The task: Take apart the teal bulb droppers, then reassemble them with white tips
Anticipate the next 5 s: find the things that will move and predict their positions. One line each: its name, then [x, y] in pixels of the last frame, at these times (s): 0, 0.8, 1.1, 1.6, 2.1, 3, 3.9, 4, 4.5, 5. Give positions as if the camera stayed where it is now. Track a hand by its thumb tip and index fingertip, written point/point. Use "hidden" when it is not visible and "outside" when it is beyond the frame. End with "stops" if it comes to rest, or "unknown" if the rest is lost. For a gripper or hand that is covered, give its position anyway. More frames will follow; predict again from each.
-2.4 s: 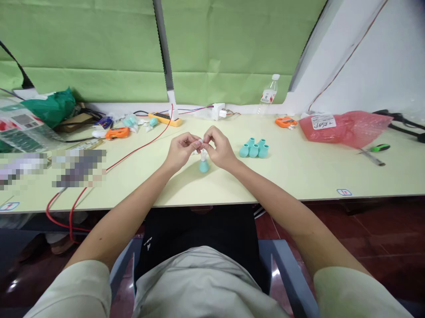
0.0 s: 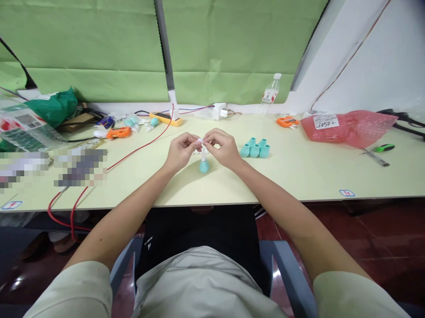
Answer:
white dropper tip: [201, 141] [201, 142] [201, 142] [201, 142] [201, 142] [190, 143] [191, 144] [191, 144] [191, 143] [183, 138]
left hand: [204, 143]/[197, 147] [204, 144]/[198, 147] [204, 144]/[198, 148] [204, 145]/[198, 148] [205, 146]/[199, 148] [192, 148]/[190, 144] [192, 148]/[191, 145] [192, 148]/[191, 145] [193, 147]/[193, 143] [184, 142]/[184, 138]

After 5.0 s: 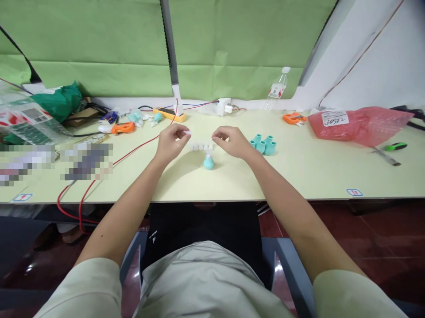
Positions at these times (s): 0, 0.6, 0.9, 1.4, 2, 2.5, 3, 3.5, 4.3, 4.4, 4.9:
teal bulb: [209, 163] [209, 163] [209, 163] [209, 163] [212, 165] [213, 162] [216, 156] stops
white dropper tip: [188, 133] [187, 147] [188, 147] [196, 147] stops
white dropper tip: [209, 155] [209, 155] [209, 155] [209, 155] [211, 152] [212, 149] [215, 143] [216, 148] stops
left hand: [189, 138]/[189, 134] [185, 150]/[187, 149] [186, 150]/[188, 149] [185, 142]/[186, 139] [207, 156]/[211, 150] [207, 148]/[207, 149] [209, 143]/[209, 136] [210, 147]/[208, 145] [208, 148]/[202, 146] [207, 147]/[201, 145] [200, 143]/[194, 138]
right hand: [214, 140]/[214, 142] [220, 142]/[219, 144] [222, 139]/[221, 142] [220, 147]/[217, 145] [208, 160]/[214, 160] [206, 156]/[214, 158] [208, 149]/[214, 152] [211, 154]/[215, 155] [211, 155]/[214, 156] [210, 155]/[214, 156] [213, 154]/[217, 155]

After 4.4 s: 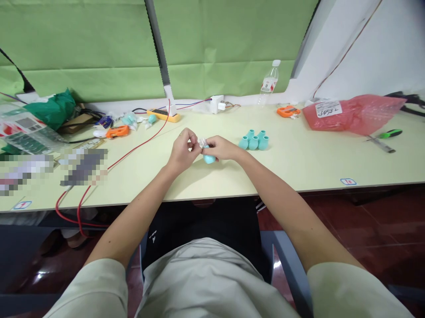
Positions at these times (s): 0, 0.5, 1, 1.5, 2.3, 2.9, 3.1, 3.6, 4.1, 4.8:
left hand: [199, 146]/[192, 144] [192, 142]/[184, 138] [196, 144]/[194, 139] [203, 144]/[194, 135] [190, 142]/[189, 139] [190, 144]/[190, 142] [189, 144]/[189, 142] [188, 146]/[189, 144] [192, 163]/[188, 165] [194, 164]/[191, 167]
right hand: [203, 153]/[206, 154] [205, 153]/[210, 153] [209, 160]/[209, 155] [204, 142]/[203, 142] [232, 150]/[232, 153] [232, 161]/[233, 161] [227, 161]/[230, 156] [227, 156]/[230, 150] stops

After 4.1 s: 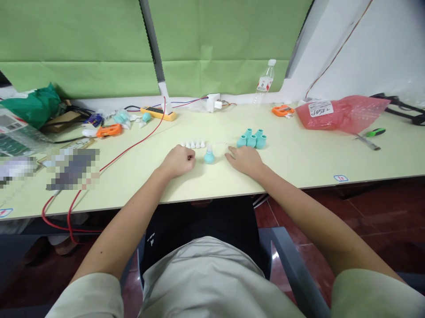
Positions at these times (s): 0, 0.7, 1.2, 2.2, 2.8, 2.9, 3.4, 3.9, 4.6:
teal bulb: [209, 158] [209, 158] [209, 158] [209, 158] [206, 158] [206, 158] [200, 159] [199, 159] [206, 151]
white dropper tip: [209, 149] [209, 149] [209, 149] [209, 149] [206, 148] [205, 148] [198, 144] [190, 139] [171, 141]
left hand: [190, 162]/[187, 165] [192, 164]/[189, 167] [192, 164]/[189, 167] [192, 164]/[189, 167] [207, 153]/[211, 146] [206, 153]/[210, 144] [201, 144]/[200, 143] [190, 133]/[193, 134] [173, 142]/[173, 137]
right hand: [227, 154]/[229, 149] [226, 154]/[229, 149] [225, 153]/[229, 149] [226, 152]/[228, 147] [205, 157]/[210, 158] [204, 157]/[211, 158] [195, 156]/[207, 161] [196, 157]/[201, 163] [203, 155]/[212, 158]

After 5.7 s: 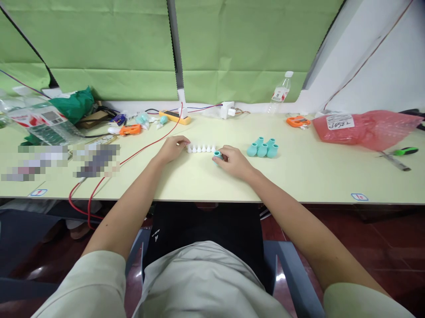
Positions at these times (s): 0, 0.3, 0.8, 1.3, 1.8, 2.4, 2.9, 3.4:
teal bulb: [218, 155] [218, 156] [218, 155] [218, 155] [219, 155] [248, 135] [248, 143] hidden
left hand: [186, 144]/[190, 144] [186, 144]/[190, 144] [187, 144]/[190, 144] [187, 145]/[190, 144] [186, 144]/[188, 143] [182, 141]/[183, 139] stops
right hand: [214, 158]/[224, 162] [214, 158]/[224, 162] [214, 158]/[225, 161] [214, 157]/[225, 161] [215, 158]/[224, 162] [247, 136]/[246, 131] [250, 143]/[246, 141] unknown

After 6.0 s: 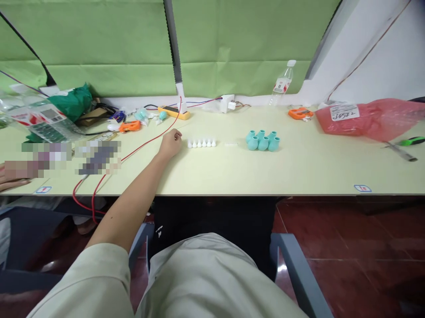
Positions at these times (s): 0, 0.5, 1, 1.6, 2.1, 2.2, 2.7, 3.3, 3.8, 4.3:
teal bulb: [252, 144] [252, 144] [252, 144] [252, 144] [252, 144] [252, 144] [251, 143] [218, 153] stops
white dropper tip: [214, 143] [214, 143] [214, 143] [214, 143] [212, 141] [211, 141] [206, 124] [209, 132] [202, 131] [201, 127]
left hand: [177, 139]/[181, 137] [180, 131]/[184, 130] [205, 126]/[210, 124] [207, 136]/[213, 136] [212, 144]/[214, 143] [212, 144]/[214, 143] [204, 122]/[200, 121] [209, 129]/[204, 132] [203, 129]/[201, 128] [202, 122]/[198, 128]

